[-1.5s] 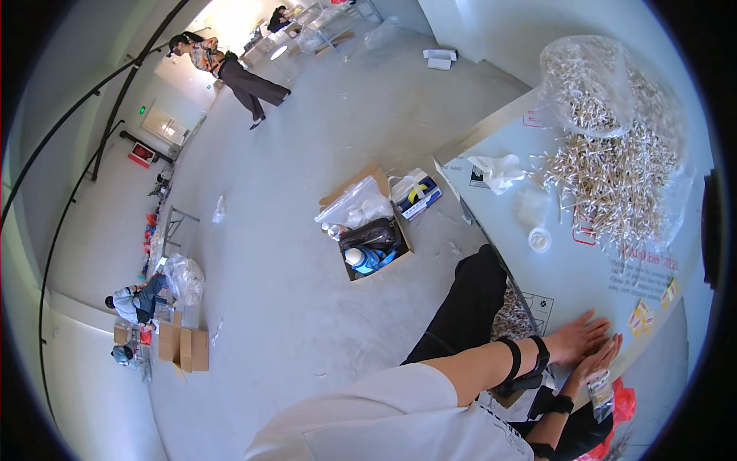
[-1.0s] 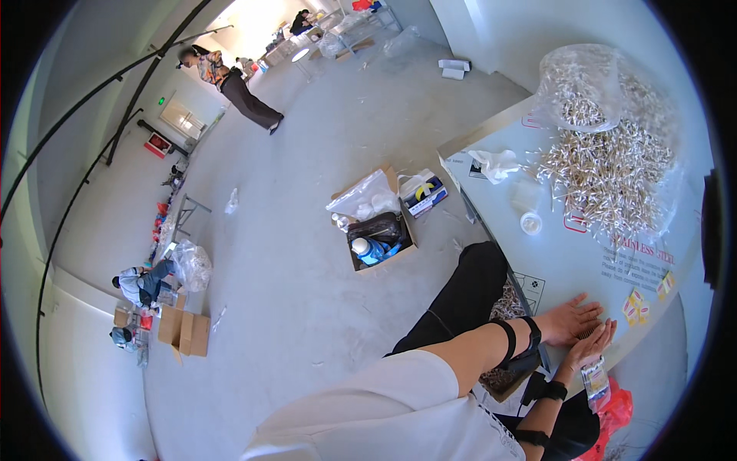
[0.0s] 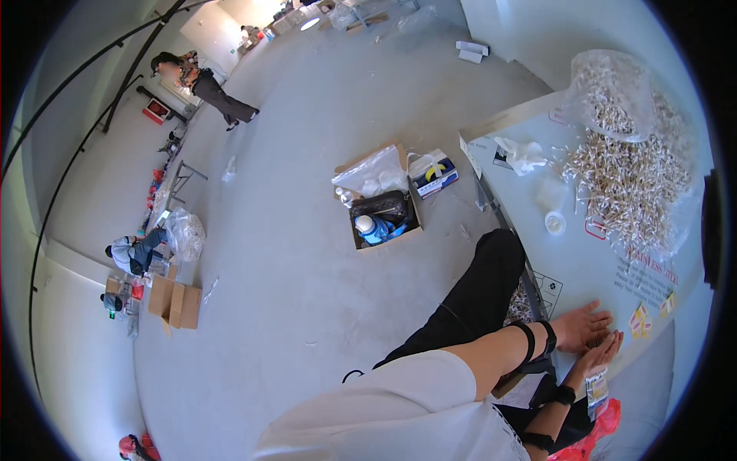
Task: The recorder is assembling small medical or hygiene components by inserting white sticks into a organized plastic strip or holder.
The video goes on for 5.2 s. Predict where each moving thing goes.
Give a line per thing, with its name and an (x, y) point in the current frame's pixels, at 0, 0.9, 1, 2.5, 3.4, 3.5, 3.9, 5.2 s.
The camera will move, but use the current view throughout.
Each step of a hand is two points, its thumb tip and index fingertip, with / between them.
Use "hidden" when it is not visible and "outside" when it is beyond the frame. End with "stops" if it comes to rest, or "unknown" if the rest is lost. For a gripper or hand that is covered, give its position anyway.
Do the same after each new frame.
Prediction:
bunch of cotton swabs: hidden hidden hidden (595, 336) (595, 336) (593, 335) (594, 334) (597, 363)
right hand: (613, 337)/(619, 331) (592, 357)/(596, 351) (592, 356)/(595, 350) (597, 348)/(601, 341) (592, 350)/(613, 333) (588, 352)/(607, 333) (587, 350)/(604, 334) (605, 390)/(600, 382)

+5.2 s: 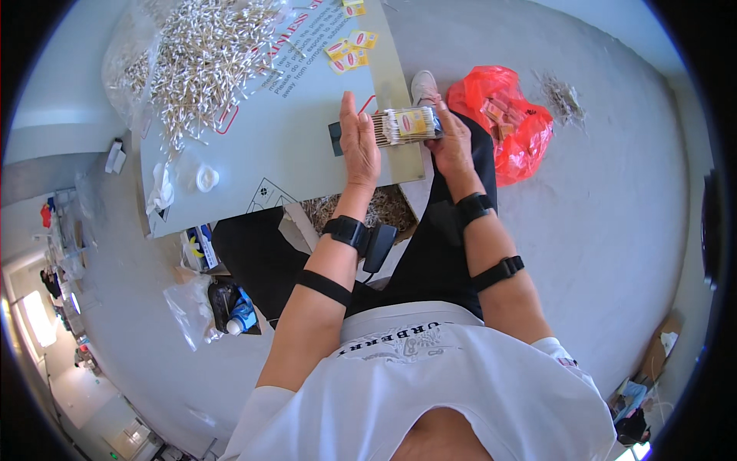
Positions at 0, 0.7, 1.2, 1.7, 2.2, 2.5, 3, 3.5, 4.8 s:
small clear bag with yellow label: (416, 123) (411, 126) (412, 125) (415, 125) (414, 125) (416, 124) (425, 123) (434, 123) (438, 117)
bunch of cotton swabs: (385, 128) (382, 130) (397, 127) (405, 127) (405, 126) (408, 126) (417, 126) (428, 124) (435, 118)
left hand: (364, 112)/(348, 91) (363, 114)/(349, 96) (365, 109)/(370, 91) (368, 113)/(366, 96) (373, 112)/(373, 97) (383, 116)/(371, 98) (384, 113)/(377, 98) (392, 122)/(388, 111) (381, 110)/(389, 112)
right hand: (440, 105)/(429, 109) (438, 100)/(427, 116) (426, 104)/(417, 125) (437, 102)/(428, 122) (428, 103)/(430, 118) (430, 108)/(431, 115) (408, 127)/(414, 120) stops

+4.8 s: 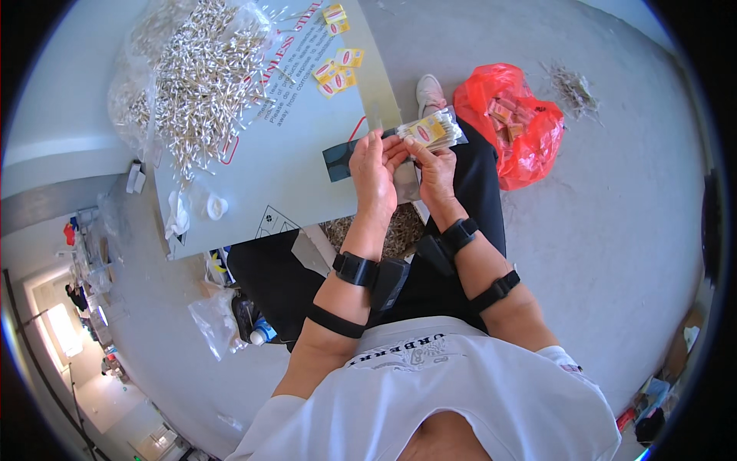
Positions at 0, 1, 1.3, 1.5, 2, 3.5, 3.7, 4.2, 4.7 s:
small clear bag with yellow label: (432, 130) (436, 136) (437, 133) (436, 135) (430, 136) (412, 151) (384, 173) (359, 178) (359, 179)
bunch of cotton swabs: (430, 131) (435, 136) (436, 133) (435, 135) (429, 136) (412, 151) (384, 173) (359, 180) (360, 183)
left hand: (371, 131)/(382, 129) (379, 129)/(388, 130) (384, 125)/(395, 128) (373, 119)/(383, 119) (385, 130)/(379, 121) (388, 168)/(397, 151) (368, 193)/(370, 185) (344, 183)/(339, 182) (352, 190)/(353, 177)
right hand: (406, 141)/(411, 132) (412, 135)/(418, 128) (407, 140)/(412, 132) (408, 138)/(416, 127) (398, 143)/(406, 131) (413, 142)/(408, 150) (386, 166)/(387, 172) (371, 182)/(369, 146) (365, 179)/(361, 162)

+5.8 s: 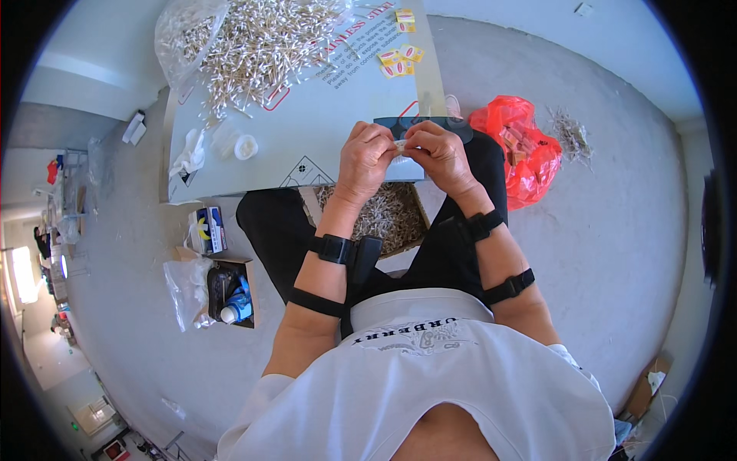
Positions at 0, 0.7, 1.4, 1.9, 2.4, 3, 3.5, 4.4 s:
left hand: (394, 150)/(392, 146) (387, 145)/(384, 144) (382, 155)/(380, 154) (384, 150)/(383, 152) (388, 148)/(386, 142) (383, 145)/(382, 145) (385, 149)/(383, 150) (395, 151)/(393, 145)

